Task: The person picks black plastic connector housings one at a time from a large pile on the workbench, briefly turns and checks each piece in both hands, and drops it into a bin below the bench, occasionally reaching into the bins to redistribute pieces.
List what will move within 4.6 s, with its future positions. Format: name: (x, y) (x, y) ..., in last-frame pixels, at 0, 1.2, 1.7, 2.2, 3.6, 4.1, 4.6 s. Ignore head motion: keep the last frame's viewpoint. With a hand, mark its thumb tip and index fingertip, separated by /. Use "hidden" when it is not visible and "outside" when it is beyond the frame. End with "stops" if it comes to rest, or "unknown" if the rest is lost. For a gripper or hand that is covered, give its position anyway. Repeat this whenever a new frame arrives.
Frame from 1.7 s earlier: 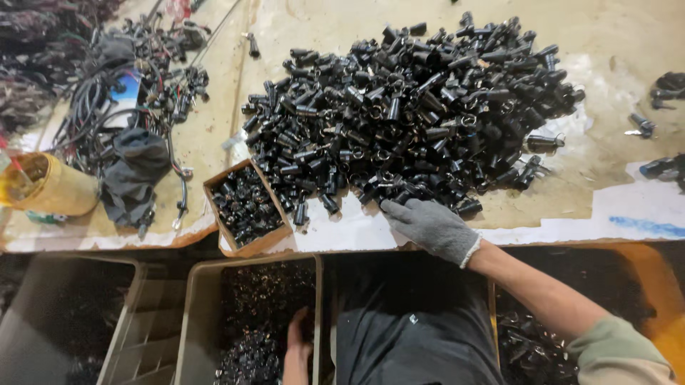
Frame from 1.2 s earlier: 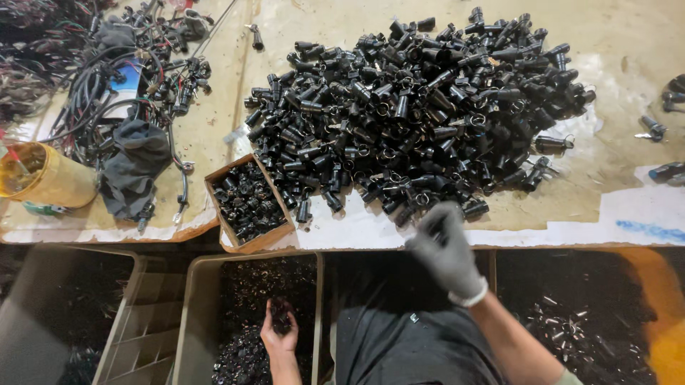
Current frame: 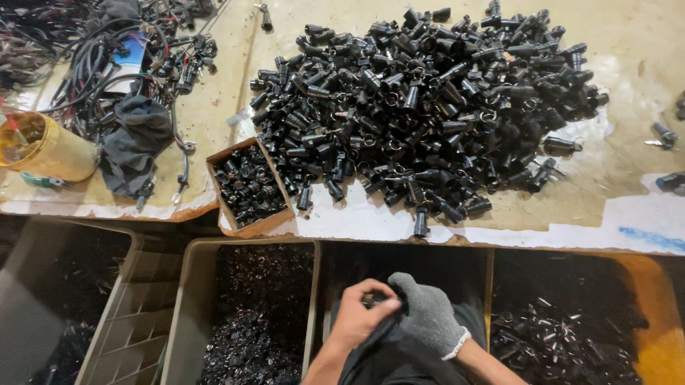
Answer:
handful of small black inserts: (374, 301) (414, 292) (432, 300) (417, 312) (436, 283) (438, 291) (426, 289)
black cylindrical connector housing: (399, 298) (436, 293) (477, 288) hidden hidden hidden hidden
black cylindrical connector housing: (421, 222) (421, 222) (421, 222) (421, 222) (435, 295) (436, 300) (433, 302)
left hand: (393, 301)/(389, 296) (436, 294)/(436, 289) (437, 279)/(444, 280) (418, 289)/(425, 291) (454, 285)/(454, 277) (457, 291)/(458, 284) (445, 290)/(445, 288)
right hand: (396, 302)/(395, 278) (437, 298)/(433, 263) (471, 297)/(472, 267) (511, 242)/(525, 227) (455, 295)/(451, 253) (458, 297)/(454, 259) (453, 306)/(451, 262)

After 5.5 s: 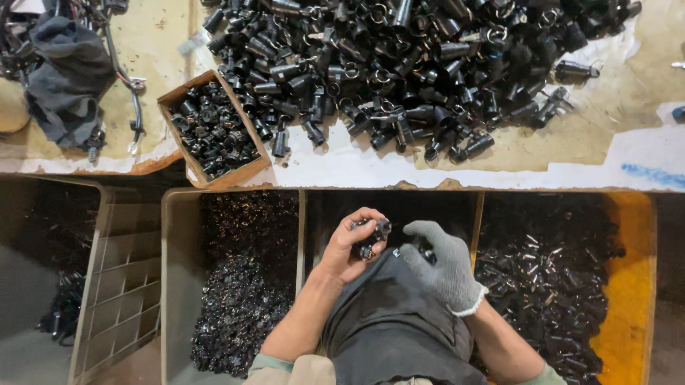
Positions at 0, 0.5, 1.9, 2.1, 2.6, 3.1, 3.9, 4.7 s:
handful of small black inserts: (370, 238) (376, 241) (354, 240) (373, 271) (373, 254) (364, 256) (383, 257) (383, 268)
left hand: (373, 225)/(378, 221) (395, 246)/(395, 237) (345, 215)/(370, 221) (374, 245)/(393, 252) (372, 229)/(382, 229) (363, 230)/(366, 235) (404, 262)/(403, 257) (393, 252)/(399, 254)
right hand: (404, 249)/(409, 227) (405, 242)/(408, 231) (469, 240)/(472, 233) (453, 243)/(463, 239) (519, 238)/(519, 246) (405, 261)/(415, 260) (407, 274)/(412, 235) (489, 255)/(481, 244)

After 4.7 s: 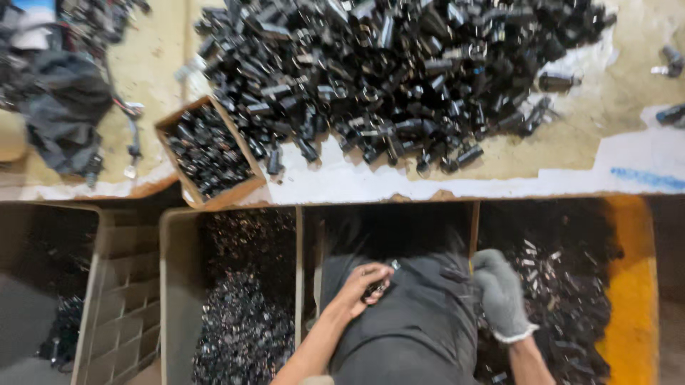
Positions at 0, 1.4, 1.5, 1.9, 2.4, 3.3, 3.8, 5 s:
handful of small black inserts: (377, 287) (357, 270) (371, 269) (351, 293) outside (328, 358) outside (329, 337)
black cylindrical connector housing: (469, 156) (469, 156) (485, 164) (528, 176) (428, 370) hidden hidden hidden
black cylindrical connector housing: hidden hidden hidden (424, 177) (424, 177) (424, 177) (424, 177) (393, 291)
left hand: (386, 270)/(392, 273) (360, 250)/(366, 248) (373, 251)/(378, 250) (354, 271)/(359, 259) outside (358, 354)/(362, 332) (328, 382)/(345, 366) (355, 348)/(355, 333)
right hand: (479, 270)/(471, 259) (461, 180)/(469, 183) (476, 155)/(497, 156) (513, 182)/(536, 165) outside (443, 368)/(433, 354) (511, 354)/(517, 337) (364, 348)/(363, 315)

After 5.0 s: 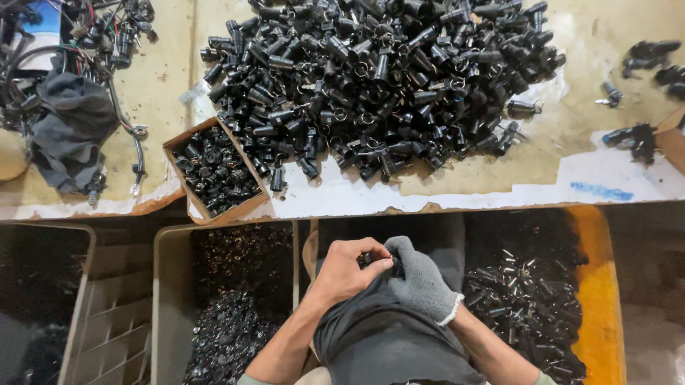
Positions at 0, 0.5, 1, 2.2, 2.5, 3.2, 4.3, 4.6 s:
handful of small black inserts: (366, 260) (389, 225) (367, 222) (359, 221) (377, 230) (366, 269) (242, 221) (293, 235)
left hand: (387, 265)/(385, 257) (409, 227)/(409, 219) (365, 200)/(370, 196) (382, 222)/(380, 216) (399, 230)/(400, 222) (373, 254)/(381, 254) (214, 194)/(221, 183) (274, 210)/(285, 209)
right hand: (390, 273)/(389, 247) (405, 239)/(400, 200) (449, 216)/(442, 218) (390, 216)/(399, 207) (395, 237)/(393, 197) (431, 206)/(439, 191) (402, 224)/(410, 224) (392, 219)/(403, 214)

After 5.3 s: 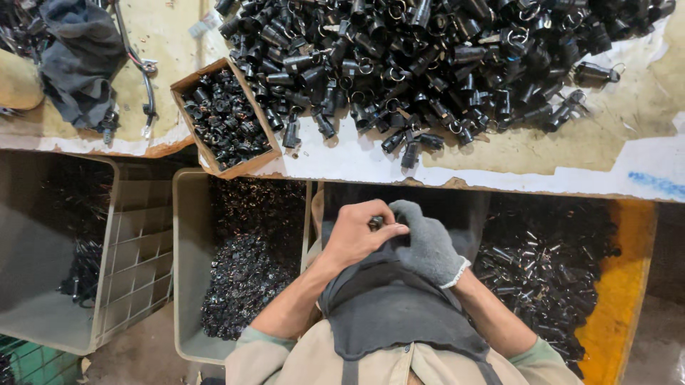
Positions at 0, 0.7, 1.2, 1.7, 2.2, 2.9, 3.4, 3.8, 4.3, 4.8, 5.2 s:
handful of small black inserts: (376, 222) (377, 232) (376, 237) (335, 246) (344, 238) (354, 221) (361, 219) (370, 212) (359, 237) (339, 224) (367, 222)
black cylindrical connector housing: (400, 222) (401, 232) (397, 239) hidden hidden hidden hidden hidden hidden hidden hidden
black cylindrical connector housing: (410, 154) (410, 154) (410, 154) (410, 154) (410, 154) (406, 145) (394, 221) (395, 218) hidden hidden hidden
black cylindrical connector housing: (431, 140) (431, 140) (431, 140) (431, 140) (431, 140) (431, 140) (431, 140) (431, 140) (431, 140) (438, 157) (394, 228)
left hand: (401, 230)/(389, 224) (396, 231)/(399, 222) (397, 236)/(398, 228) (329, 222)/(340, 222) (346, 212)/(352, 208) (351, 202)/(354, 206) (385, 222)/(383, 215) (389, 214)/(388, 206) (369, 214)/(377, 215) (340, 207)/(342, 208) (387, 229)/(388, 219)
right hand: (397, 235)/(399, 204) (403, 242)/(397, 200) (399, 244)/(393, 202) (477, 249)/(477, 243) (387, 203)/(390, 197) (405, 164)/(401, 150) (384, 230)/(388, 207) (396, 223)/(395, 189) (470, 209)/(471, 198) (437, 168)/(444, 147) (383, 233)/(386, 202)

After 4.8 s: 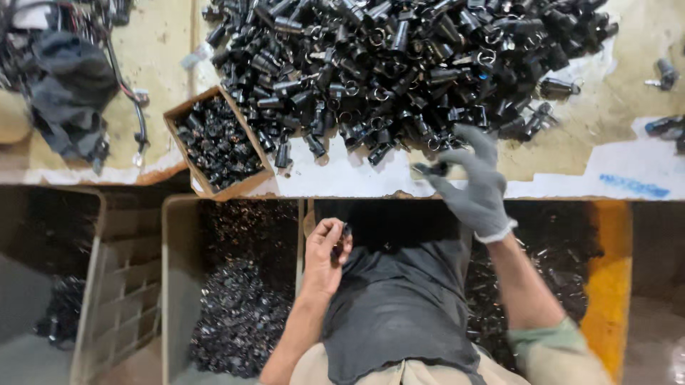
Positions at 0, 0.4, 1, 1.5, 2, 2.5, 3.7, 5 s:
handful of small black inserts: (340, 242) (369, 237) (369, 231) (369, 227) (358, 219) (349, 236) (354, 232) (338, 220)
black cylindrical connector housing: (435, 169) (396, 241) hidden hidden hidden hidden hidden hidden
black cylindrical connector housing: hidden hidden hidden (445, 148) (409, 216) (434, 232) (398, 232) hidden
left hand: (341, 224)/(342, 225) (390, 242)/(390, 233) (342, 220)/(350, 215) (361, 221)/(373, 208) (382, 218)/(379, 214) (342, 227)/(348, 223) (382, 228)/(377, 226) (329, 215)/(337, 207)
right hand: (433, 180)/(439, 160) (384, 247)/(385, 216) (458, 229)/(457, 227) (437, 151)/(451, 144) (399, 223)/(407, 205) (417, 226)/(427, 227) (389, 234)/(396, 205) (369, 165)/(360, 151)

